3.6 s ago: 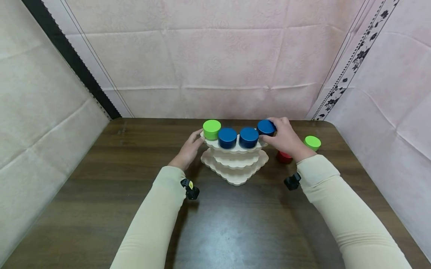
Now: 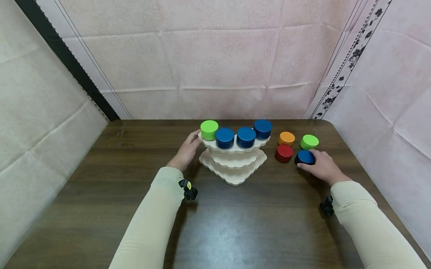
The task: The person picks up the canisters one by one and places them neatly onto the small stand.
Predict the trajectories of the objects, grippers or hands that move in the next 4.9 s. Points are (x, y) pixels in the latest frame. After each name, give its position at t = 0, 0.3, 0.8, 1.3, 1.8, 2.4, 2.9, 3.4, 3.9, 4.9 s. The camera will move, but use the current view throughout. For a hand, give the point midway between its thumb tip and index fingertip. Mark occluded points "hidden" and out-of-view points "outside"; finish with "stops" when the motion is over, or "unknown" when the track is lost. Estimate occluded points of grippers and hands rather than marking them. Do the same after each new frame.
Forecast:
blue canister: (305, 158) (305, 158) (308, 157) (302, 155) (287, 155) (272, 156) (266, 155) (265, 154) (263, 153) (255, 153)
right hand: (303, 157) (304, 158) (306, 156) (299, 154) (285, 155) (269, 156) (264, 156) (263, 154) (260, 153) (258, 152)

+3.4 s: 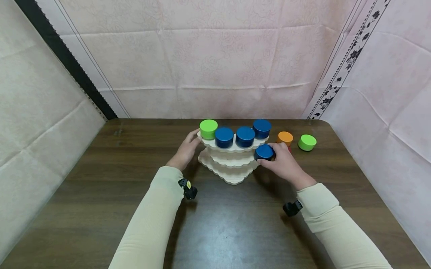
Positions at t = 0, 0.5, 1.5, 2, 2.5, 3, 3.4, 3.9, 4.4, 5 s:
blue canister: (264, 153) (262, 153) (254, 152) stops
right hand: (262, 153) (259, 152) (257, 152) (266, 154) (274, 151) (278, 151) (279, 150) (279, 151) (281, 149) (281, 153)

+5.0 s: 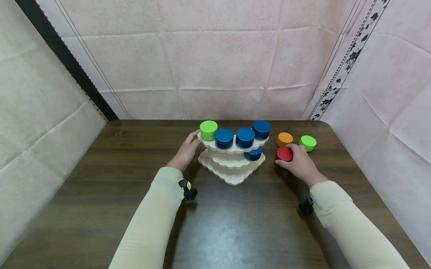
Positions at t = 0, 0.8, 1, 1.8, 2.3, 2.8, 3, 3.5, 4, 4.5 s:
red canister: (284, 155) (273, 162) (270, 163) (251, 166) (239, 165) (236, 164) (236, 164) (234, 163) (232, 163) (231, 160)
right hand: (281, 154) (268, 162) (265, 164) (247, 167) (235, 166) (232, 165) (232, 165) (230, 164) stops

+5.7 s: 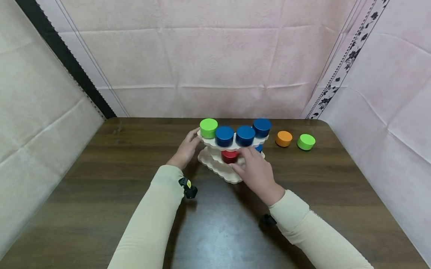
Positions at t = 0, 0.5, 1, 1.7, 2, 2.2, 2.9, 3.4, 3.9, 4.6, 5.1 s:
right hand: (233, 160) (246, 157) (263, 150) (281, 143) (290, 141) (294, 140) (303, 138) (306, 140) (304, 141) (306, 142) (300, 143)

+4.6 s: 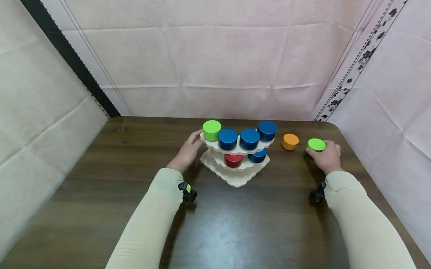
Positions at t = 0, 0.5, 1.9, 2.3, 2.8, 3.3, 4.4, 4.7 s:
green canister: (317, 146) (309, 147) (280, 158) (273, 161) (267, 161) (263, 162) (260, 166) (260, 166)
right hand: (314, 146) (307, 146) (279, 157) (270, 162) (264, 162) (261, 161) (267, 158) (271, 154)

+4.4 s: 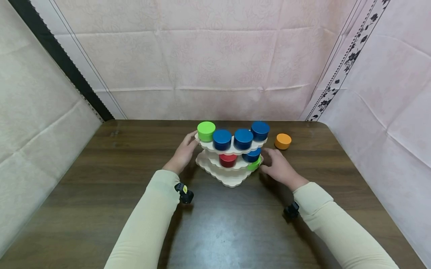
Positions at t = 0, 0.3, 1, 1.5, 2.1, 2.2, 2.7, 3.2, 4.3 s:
right hand: (261, 157) (265, 153) (271, 140) (277, 137) (281, 139) (282, 139) (282, 140) (283, 141) (280, 147)

